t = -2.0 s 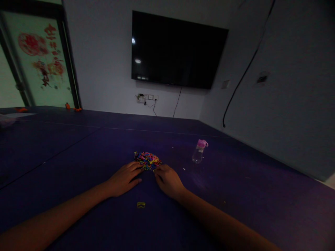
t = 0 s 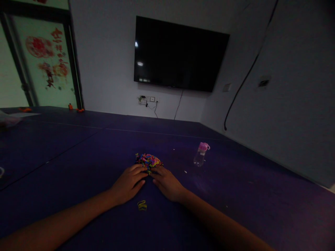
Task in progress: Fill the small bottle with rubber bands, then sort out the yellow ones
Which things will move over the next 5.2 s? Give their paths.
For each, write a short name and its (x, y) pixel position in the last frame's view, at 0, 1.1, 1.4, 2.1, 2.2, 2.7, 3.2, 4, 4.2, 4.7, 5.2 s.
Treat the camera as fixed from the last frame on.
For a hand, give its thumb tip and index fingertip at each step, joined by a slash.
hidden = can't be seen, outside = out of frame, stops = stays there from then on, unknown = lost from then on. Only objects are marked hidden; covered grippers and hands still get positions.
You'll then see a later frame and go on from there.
yellow rubber band: hidden hidden (155, 169) (140, 206) (140, 206) (139, 206) (141, 206) (141, 206) (141, 206) hidden hidden
yellow rubber band: hidden hidden hidden hidden hidden hidden (144, 177) (141, 181) (139, 194) (138, 203) (141, 202)
left hand: (145, 181)/(150, 178) (143, 183)/(150, 176) (143, 184)/(149, 177) (142, 181)/(149, 176) (142, 181)/(148, 177) (141, 181)/(148, 177) (141, 182)/(147, 184) (137, 178)/(145, 177) (138, 178)/(145, 176) (139, 177)/(145, 170) (141, 175)/(147, 173)
right hand: (154, 182)/(148, 175) (157, 176)/(151, 173) (157, 175)/(152, 174) (146, 212)/(142, 215) (145, 211)/(140, 214) (143, 210)/(139, 210) (154, 187)/(143, 185) (153, 191)/(138, 185) (152, 197)/(139, 201) (149, 205)/(134, 209) (163, 167)/(156, 165)

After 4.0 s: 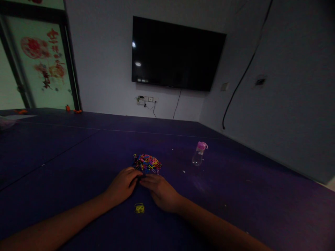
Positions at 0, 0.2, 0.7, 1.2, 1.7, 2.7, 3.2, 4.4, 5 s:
yellow rubber band: (139, 181) (138, 195) (137, 204) (140, 203) stops
left hand: (135, 179)/(144, 177) (137, 178)/(144, 176) (138, 178)/(144, 170) (139, 175)/(146, 173) (140, 174)/(146, 172) (140, 174)/(145, 170) stops
right hand: (152, 192)/(137, 186) (150, 197)/(137, 202) (147, 206)/(133, 211) (162, 167)/(154, 165) (160, 170)/(152, 167) (159, 170)/(153, 164) (161, 168)/(155, 170) (165, 167)/(159, 167) (157, 173)/(150, 173)

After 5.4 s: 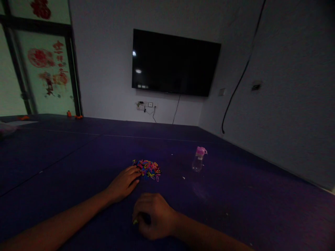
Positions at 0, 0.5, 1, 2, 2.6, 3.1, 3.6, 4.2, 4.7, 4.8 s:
yellow rubber band: (135, 221) (131, 212) stops
left hand: (138, 180)/(143, 176) (138, 180)/(143, 175) (139, 193)/(144, 187) (133, 223)/(148, 188) (139, 205)/(147, 185) (141, 193)/(149, 182) (141, 188)/(145, 177) (141, 190)/(149, 180) (141, 190)/(146, 179) (142, 190)/(146, 178)
right hand: (141, 223)/(133, 226) (154, 182)/(146, 179) (156, 180)/(149, 177) (158, 178)/(151, 176) (159, 175)/(151, 171) (158, 179)/(151, 177) (159, 177)/(152, 173) (154, 182)/(147, 181) (154, 181)/(149, 181) (155, 180)/(149, 179)

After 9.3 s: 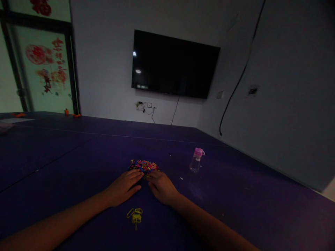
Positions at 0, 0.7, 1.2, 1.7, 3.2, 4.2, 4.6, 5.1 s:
left hand: (141, 188)/(146, 177) (141, 188)/(145, 181) (141, 190)/(148, 182) (141, 192)/(149, 184) (140, 189)/(145, 182) (141, 191)/(148, 187) stops
right hand: (150, 184)/(146, 184) (148, 185)/(143, 183) (152, 179)/(150, 184) (149, 182)/(148, 188) (149, 184)/(144, 184) (148, 183)/(147, 188) (151, 183)/(151, 189) (149, 183)/(148, 188)

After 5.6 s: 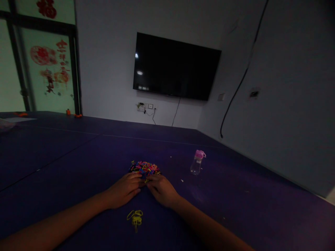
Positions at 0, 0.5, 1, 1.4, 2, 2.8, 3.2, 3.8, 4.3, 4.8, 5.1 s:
yellow rubber band: (146, 183) (146, 183) (135, 209) (134, 213) stops
left hand: (139, 192)/(149, 187) (139, 191)/(148, 189) (137, 184)/(141, 182) (138, 185)/(142, 182) (136, 181)/(140, 180) (135, 180)/(138, 178) (136, 181)/(140, 178) stops
right hand: (148, 185)/(147, 192) (148, 186)/(145, 190) (137, 212)/(136, 218) (145, 191)/(141, 195) (147, 189)/(143, 193) (160, 173)/(156, 175) (159, 175)/(156, 179) (159, 173)/(153, 175) (158, 173)/(152, 171) (161, 171)/(157, 169) (157, 176)/(153, 177)

